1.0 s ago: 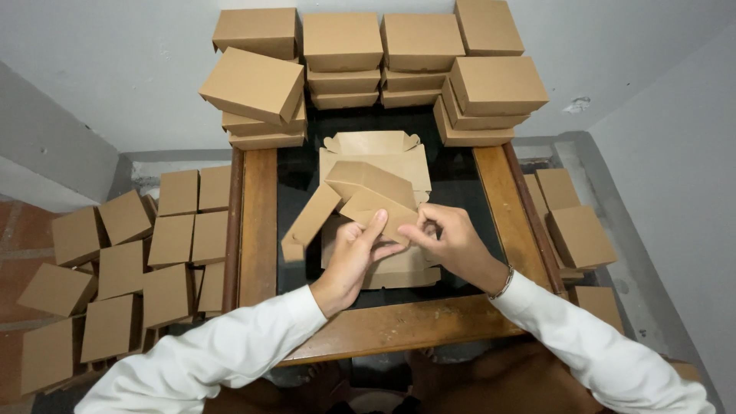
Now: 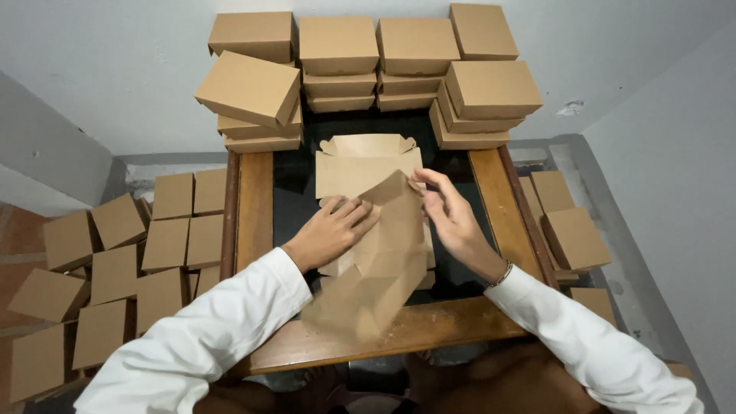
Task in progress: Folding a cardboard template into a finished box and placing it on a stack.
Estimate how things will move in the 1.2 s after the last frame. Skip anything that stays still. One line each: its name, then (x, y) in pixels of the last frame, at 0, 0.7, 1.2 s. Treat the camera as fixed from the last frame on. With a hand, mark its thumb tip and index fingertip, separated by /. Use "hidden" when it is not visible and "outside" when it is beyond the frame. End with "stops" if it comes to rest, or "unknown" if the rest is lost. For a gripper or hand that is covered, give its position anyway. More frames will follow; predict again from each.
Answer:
partly folded brown cardboard box: (374, 251) (373, 234) (362, 246)
left hand: (362, 228)/(375, 215) (377, 196)/(395, 197) (395, 185)/(388, 208)
right hand: (428, 192)/(417, 171) (398, 216)/(397, 173) (400, 224)/(397, 182)

